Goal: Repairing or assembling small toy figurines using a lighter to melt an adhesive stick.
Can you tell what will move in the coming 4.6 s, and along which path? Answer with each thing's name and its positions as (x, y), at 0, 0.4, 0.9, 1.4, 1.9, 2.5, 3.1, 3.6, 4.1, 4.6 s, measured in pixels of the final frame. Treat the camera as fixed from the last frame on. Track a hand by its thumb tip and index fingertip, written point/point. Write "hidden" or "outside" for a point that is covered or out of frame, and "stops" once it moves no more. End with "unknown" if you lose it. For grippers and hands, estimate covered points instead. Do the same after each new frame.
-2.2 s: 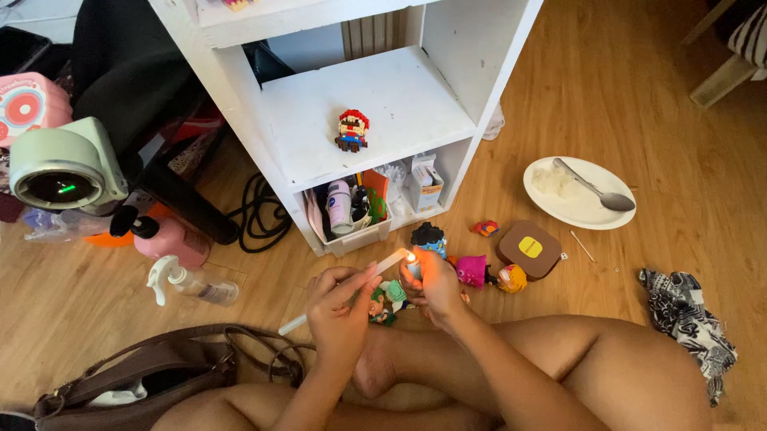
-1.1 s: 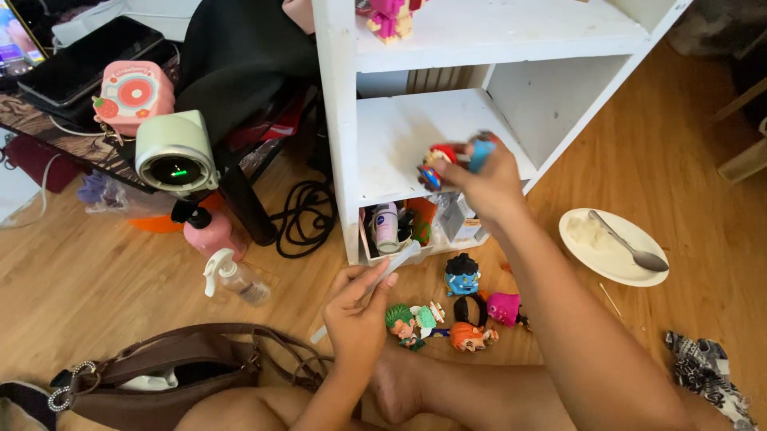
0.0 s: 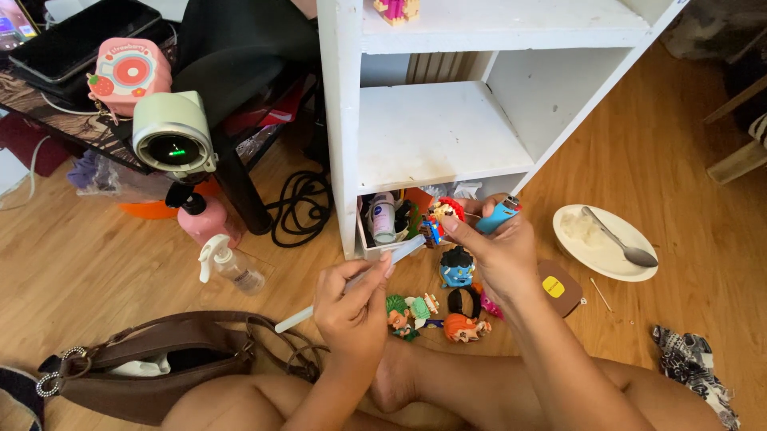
translucent glue stick: (351, 284) (355, 284) (355, 284) (356, 284) (360, 286) (357, 287) (357, 289) (358, 289) (361, 292) (367, 295)
blue lighter: (497, 215) (504, 215) (501, 220) (504, 221) (503, 225) (499, 232) (505, 234) (499, 239) (506, 240) (510, 242)
Mario block figurine: (441, 221) (446, 221) (446, 223) (447, 226) (452, 225) (447, 232) (454, 234) (451, 238) (455, 238) (459, 237)
left hand: (386, 271)/(385, 255) (385, 279)/(393, 256) (389, 273)/(390, 256) (389, 279)/(394, 256) (394, 277)/(394, 259) (388, 283)/(400, 260) (392, 280)/(399, 258) (393, 283)/(400, 258) (398, 281)/(402, 260) (403, 281)/(404, 259)
right hand: (453, 223)/(479, 216) (457, 222)/(485, 215) (458, 225)/(483, 217) (461, 228)/(485, 220) (470, 221)/(486, 225) (461, 232)/(480, 231) (470, 236)/(489, 233) (468, 238)/(482, 239) (469, 241)/(491, 235) (475, 239)/(494, 239)

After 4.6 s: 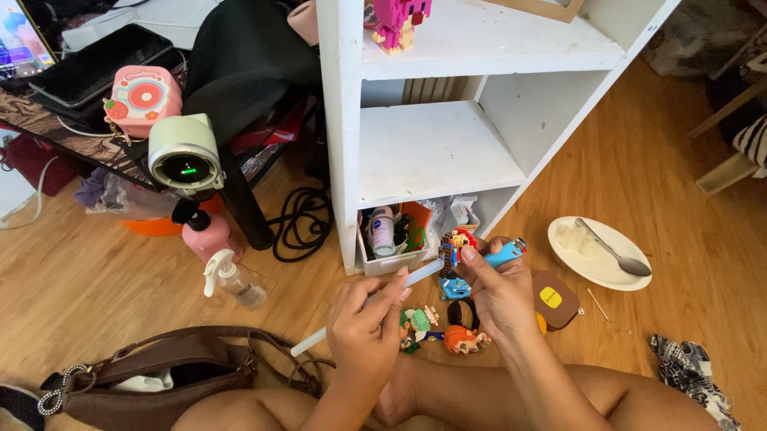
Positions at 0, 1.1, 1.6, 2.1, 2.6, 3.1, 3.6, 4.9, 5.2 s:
translucent glue stick: (368, 306) (385, 335) (384, 328) (386, 323) (366, 332) (357, 317) (357, 296) (353, 311) (353, 315)
blue lighter: (505, 254) (496, 261) (535, 248) (537, 254) (545, 261) (654, 84) outside outside (520, 2)
Mario block figurine: (455, 249) (461, 245) (472, 253) (477, 261) (482, 266) (534, 94) (492, 19) (473, 29) (469, 30)
left hand: (403, 293)/(403, 271) (415, 303)/(419, 313) (420, 310)/(421, 298) (407, 307)/(412, 297) (404, 325)/(411, 318) (345, 288)/(358, 288) (352, 282)/(361, 279) stops
right hand: (471, 251)/(489, 251) (480, 249)/(478, 255) (487, 259)/(515, 247) (492, 263)/(522, 251) (493, 275)/(523, 261) (548, 102)/(623, 85) (493, 33)/outside (475, 37)/outside (471, 41)/(518, 0)

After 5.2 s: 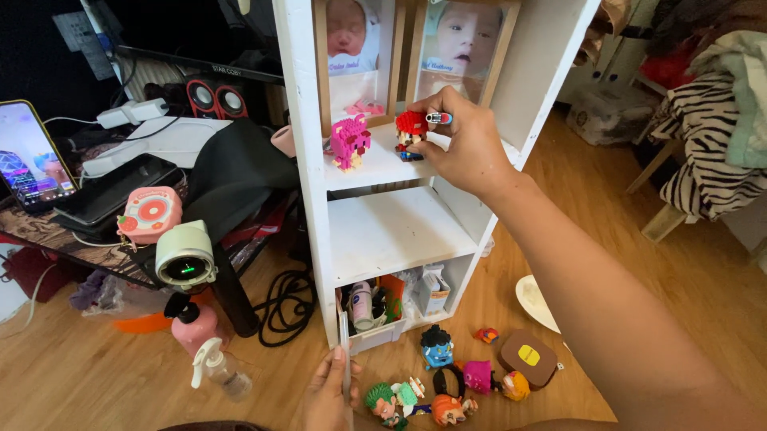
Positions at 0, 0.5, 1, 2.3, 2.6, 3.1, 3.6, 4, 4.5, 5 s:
translucent glue stick: (346, 383) (348, 379) (357, 390) (360, 389) (360, 389) (364, 400) (381, 410) (383, 411) (363, 398) (370, 403)
blue lighter: (437, 119) (450, 113) (525, 135) (455, 134) (497, 146) (561, 236) (601, 331) (519, 335) (477, 367) hidden
left hand: (338, 352)/(350, 348) (340, 350)/(352, 345) (350, 359)/(363, 352) (355, 361)/(367, 353) (354, 359)/(366, 351) (359, 366)/(374, 362) (382, 368)/(392, 373) (383, 371)/(393, 373) (362, 357)/(373, 355) (371, 364)/(380, 368)
right hand: (410, 144)/(435, 118) (420, 153)/(447, 113) (478, 136)/(512, 133) (433, 137)/(451, 127) (454, 149)/(480, 146) (532, 241)/(544, 245) (583, 358)/(601, 342) (513, 341)/(521, 338) (460, 377)/(477, 375) (415, 400)/(405, 390)

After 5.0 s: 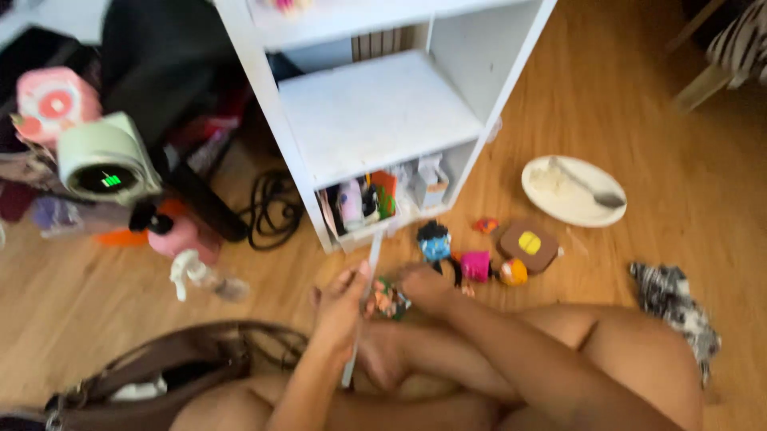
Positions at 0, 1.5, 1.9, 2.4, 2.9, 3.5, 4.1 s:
translucent glue stick: (362, 306) (376, 274) (377, 274) (378, 274) (368, 289) (357, 293) (359, 290)
blue lighter: hidden outside outside outside outside (438, 265) (433, 267)
left hand: (361, 270)/(372, 273) (371, 263)/(383, 261) (372, 263)/(383, 261) (373, 263)/(385, 260) (362, 267)/(378, 269) (377, 267)/(377, 258) (391, 273)/(390, 259)
right hand: (410, 297)/(401, 289) outside outside outside outside (438, 248)/(423, 259) (432, 248)/(433, 277)

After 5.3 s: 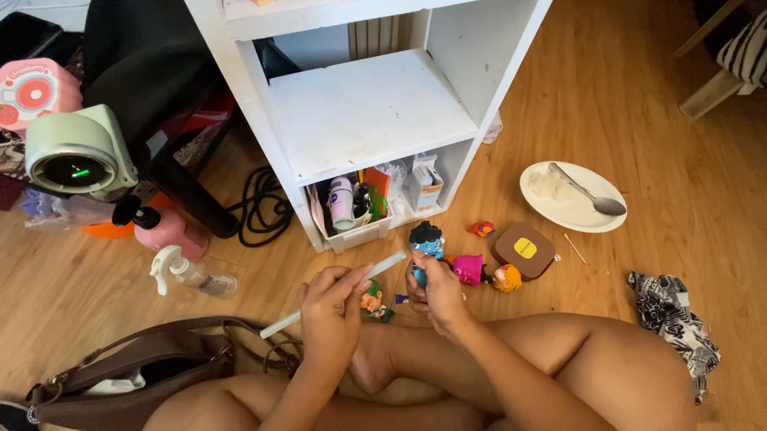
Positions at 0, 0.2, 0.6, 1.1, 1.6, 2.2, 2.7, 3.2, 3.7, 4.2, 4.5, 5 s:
blue lighter: (418, 273) (417, 274) (419, 274) (419, 276) (420, 277) (422, 275) (423, 275) (423, 276) (423, 275) (421, 277) (423, 276) (455, 250)
right hand: (419, 253)/(418, 284) (422, 255)/(417, 283) (423, 254)/(417, 282) (424, 253)/(419, 283) (425, 257)/(419, 288) (427, 254)/(420, 284) (429, 255)/(422, 287) (428, 256)/(422, 283) (429, 254)/(422, 286) (428, 256)/(419, 283) (424, 254)/(421, 283) (463, 236)/(450, 247)

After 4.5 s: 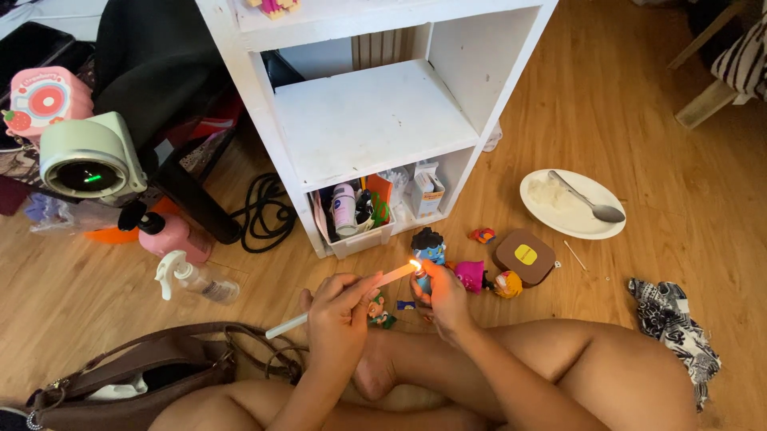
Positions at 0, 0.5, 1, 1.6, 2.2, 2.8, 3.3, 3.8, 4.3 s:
translucent glue stick: (343, 300) (333, 304) (329, 284) (297, 311) (307, 311) stops
blue lighter: (423, 281) (454, 255) outside (494, 202) (475, 247) (479, 251) stops
mint green big-eared block figurine: hidden outside outside (451, 206) (429, 246) stops
left hand: (369, 294)/(375, 275) (359, 292)/(364, 272) (342, 278)/(339, 261) (327, 294)/(319, 273) (334, 309)/(342, 277) (341, 311)/(347, 281) stops
right hand: (424, 259)/(421, 288) (462, 241)/(450, 252) outside (468, 197)/(468, 203) (445, 251)/(455, 250) (447, 255)/(458, 253) stops

